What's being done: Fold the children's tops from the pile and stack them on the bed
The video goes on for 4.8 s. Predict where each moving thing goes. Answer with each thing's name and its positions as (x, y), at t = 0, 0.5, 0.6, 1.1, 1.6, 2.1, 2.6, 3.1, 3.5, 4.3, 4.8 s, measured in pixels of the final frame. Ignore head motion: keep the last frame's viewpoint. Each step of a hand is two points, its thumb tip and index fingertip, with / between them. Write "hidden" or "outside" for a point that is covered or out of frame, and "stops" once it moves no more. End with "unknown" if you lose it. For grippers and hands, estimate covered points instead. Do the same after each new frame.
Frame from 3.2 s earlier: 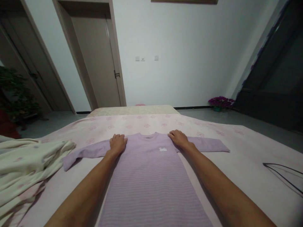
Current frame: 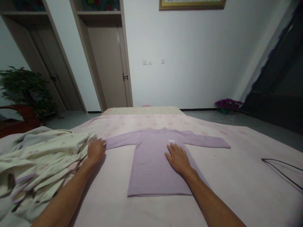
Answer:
left hand: (105, 145)/(107, 142) (125, 140)/(126, 139) (125, 136)/(126, 135) (121, 141)/(120, 136) (121, 141)/(121, 138) (149, 141)/(148, 138) unknown
right hand: (167, 154)/(168, 146) (167, 154)/(168, 146) (167, 153)/(168, 146) (167, 154)/(168, 146) (166, 154)/(168, 146) (166, 154)/(168, 146) (215, 135)/(216, 132) (222, 139)/(222, 139) (231, 142)/(232, 139) (176, 134)/(176, 131) (170, 135)/(171, 131)

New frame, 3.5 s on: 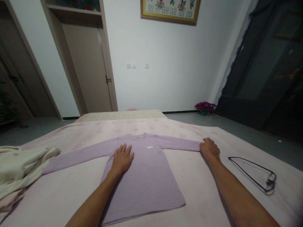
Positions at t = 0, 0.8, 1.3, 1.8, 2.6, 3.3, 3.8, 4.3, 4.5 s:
right hand: (203, 143)/(204, 140) (154, 139)/(155, 135) (149, 141)/(150, 136) (145, 143)/(149, 137) (142, 169)/(147, 157) (149, 171)/(151, 160) (153, 170)/(151, 162) (155, 170)/(151, 165) (155, 170)/(151, 165)

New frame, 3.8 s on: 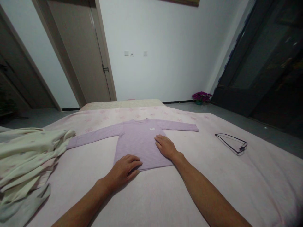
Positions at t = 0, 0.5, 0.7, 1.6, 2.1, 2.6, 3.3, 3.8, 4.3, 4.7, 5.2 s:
left hand: (138, 170)/(143, 165) (153, 170)/(154, 165) (158, 164)/(157, 165) (156, 158)/(156, 160) (161, 167)/(161, 168) (160, 167)/(161, 169) (158, 169)/(161, 166) (159, 171)/(161, 167) (156, 169)/(160, 167) (155, 160)/(157, 163) (135, 144)/(131, 137)
right hand: (157, 143)/(155, 139) (158, 143)/(154, 140) (159, 143)/(155, 141) (167, 162)/(165, 163) (172, 165)/(169, 167) (177, 162)/(172, 163) (183, 161)/(175, 163) (166, 151)/(162, 145) (158, 143)/(157, 140) (146, 140)/(147, 133) (146, 139)/(147, 133)

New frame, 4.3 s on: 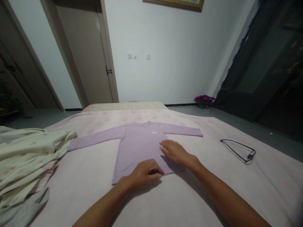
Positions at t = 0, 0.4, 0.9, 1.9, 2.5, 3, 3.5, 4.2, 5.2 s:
left hand: (159, 176)/(163, 174) (158, 166)/(160, 170) (136, 148)/(133, 140) (132, 148)/(129, 141) stops
right hand: (161, 148)/(159, 144) (148, 144)/(149, 137) stops

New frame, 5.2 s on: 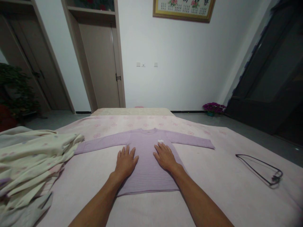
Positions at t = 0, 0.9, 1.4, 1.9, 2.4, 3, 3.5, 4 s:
left hand: (136, 157)/(134, 149) (141, 159)/(143, 153) (142, 161)/(142, 150) (138, 157)/(141, 151) (137, 156)/(138, 150) (99, 144)/(96, 145) unknown

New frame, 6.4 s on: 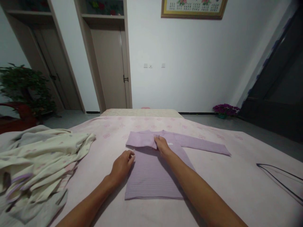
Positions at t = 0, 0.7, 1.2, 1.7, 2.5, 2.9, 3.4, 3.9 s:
lilac long-sleeved children's top: (156, 158) (160, 158) (164, 158) stops
left hand: (134, 157)/(134, 157) (135, 170)/(134, 171) (155, 167)/(154, 173) (150, 150)/(151, 146) (148, 136)/(149, 130) (148, 136)/(150, 133) (148, 136)/(148, 134) (148, 141)/(147, 137)
right hand: (153, 137)/(152, 138) (172, 126)/(172, 124) (179, 121)/(179, 120) (176, 134)/(172, 132) (159, 177)/(157, 177) (155, 179)/(155, 179) (154, 182)/(153, 181) (162, 186)/(155, 185)

